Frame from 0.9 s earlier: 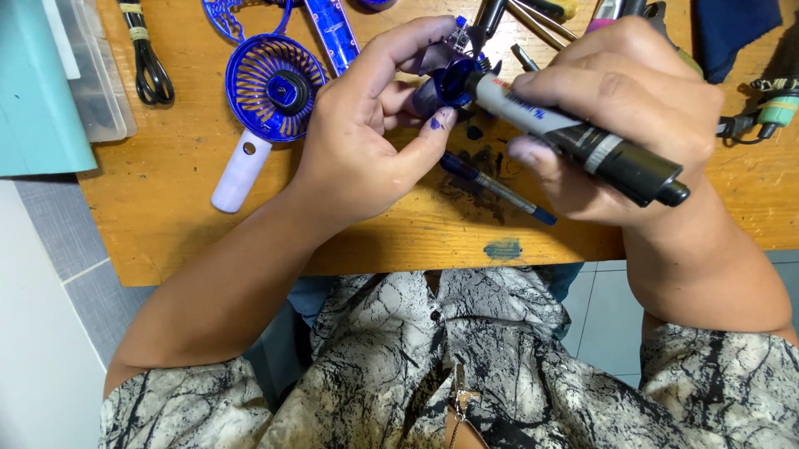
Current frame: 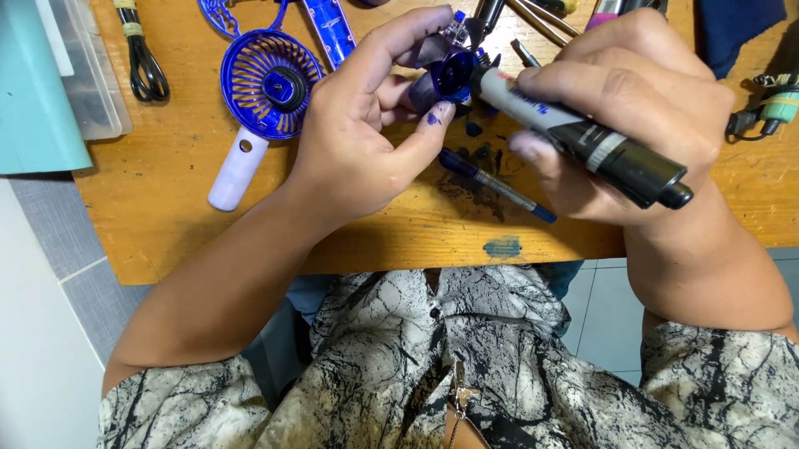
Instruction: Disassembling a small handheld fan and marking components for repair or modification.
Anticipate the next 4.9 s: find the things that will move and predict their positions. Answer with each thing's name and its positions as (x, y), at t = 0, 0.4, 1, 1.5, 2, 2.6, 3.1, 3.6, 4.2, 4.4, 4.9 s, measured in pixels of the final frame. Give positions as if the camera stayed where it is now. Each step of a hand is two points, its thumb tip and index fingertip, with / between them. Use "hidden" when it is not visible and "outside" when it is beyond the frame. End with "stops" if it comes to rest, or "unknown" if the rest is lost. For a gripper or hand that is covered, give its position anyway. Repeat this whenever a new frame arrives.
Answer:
grey and black marker: (579, 136) (572, 146) (581, 137) (567, 152) (566, 149) (563, 154) (554, 160) (546, 158) (554, 148) (550, 150) (557, 144)
right hand: (516, 140)/(515, 89) (513, 141)/(512, 97) (517, 138)/(518, 85) (509, 151)/(505, 97) (511, 146)/(511, 95) (507, 152)/(508, 101) (490, 149)/(499, 94) (490, 154)/(500, 95) (493, 148)/(503, 86) stops

